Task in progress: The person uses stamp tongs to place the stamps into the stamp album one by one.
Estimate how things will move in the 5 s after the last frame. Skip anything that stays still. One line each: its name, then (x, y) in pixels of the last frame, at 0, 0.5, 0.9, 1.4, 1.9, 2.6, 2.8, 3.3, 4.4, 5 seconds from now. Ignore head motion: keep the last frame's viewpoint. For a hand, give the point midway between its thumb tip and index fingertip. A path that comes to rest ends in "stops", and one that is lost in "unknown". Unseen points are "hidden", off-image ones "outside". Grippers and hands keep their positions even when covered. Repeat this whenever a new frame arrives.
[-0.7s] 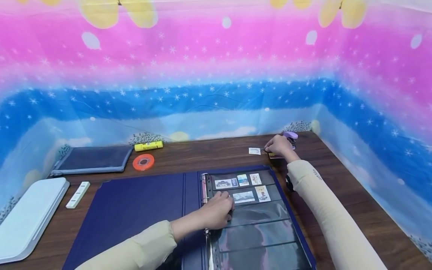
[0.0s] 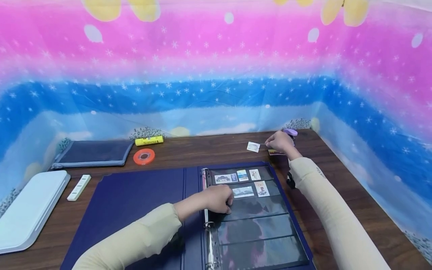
white stamp with pale picture: (253, 147) (253, 150) (253, 150) (251, 152) (240, 167) (232, 207) (231, 208) stops
metal stamp tongs: (263, 146) (264, 148) (264, 150) (261, 152) (251, 163) (240, 197) (240, 198) (238, 200) (302, 157) (299, 159)
left hand: (224, 206) (222, 206) (222, 206) (221, 204) (219, 199) (219, 199) (218, 199) (218, 199) (220, 201) (220, 202)
right hand: (260, 143) (261, 146) (261, 149) (258, 150) (249, 161) (238, 192) (237, 194) (235, 195) (297, 155) (293, 158)

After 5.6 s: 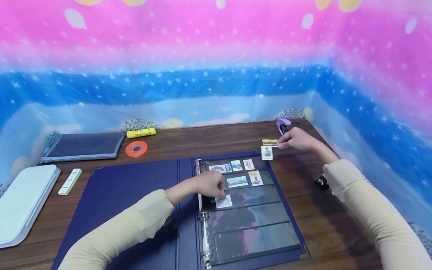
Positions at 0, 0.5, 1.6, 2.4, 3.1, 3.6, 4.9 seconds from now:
white stamp with dark portrait: (267, 153) (238, 178) (238, 197) stops
metal stamp tongs: (275, 146) (247, 170) (246, 188) (251, 177) (281, 141) (283, 140) (278, 146)
left hand: (219, 194) (220, 193) (220, 193) (222, 192) (231, 190) stops
right hand: (271, 146) (244, 168) (242, 184) (248, 172) (276, 140) (278, 139) (274, 144)

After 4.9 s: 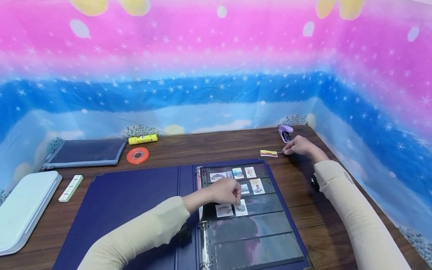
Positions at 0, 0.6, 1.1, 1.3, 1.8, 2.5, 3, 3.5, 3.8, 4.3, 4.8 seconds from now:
yellow and red stamp: (269, 154) (267, 153) (267, 154) (267, 154) (266, 155) (262, 156) (260, 155) (256, 184) (258, 193) (260, 201) (261, 204)
metal stamp tongs: (280, 152) (279, 151) (278, 151) (277, 151) (278, 153) (272, 156) (272, 151) (266, 177) (268, 185) (270, 190) (270, 194)
right hand: (276, 150) (275, 149) (275, 149) (273, 150) (275, 151) (268, 153) (269, 150) (263, 173) (264, 181) (265, 186) (265, 189)

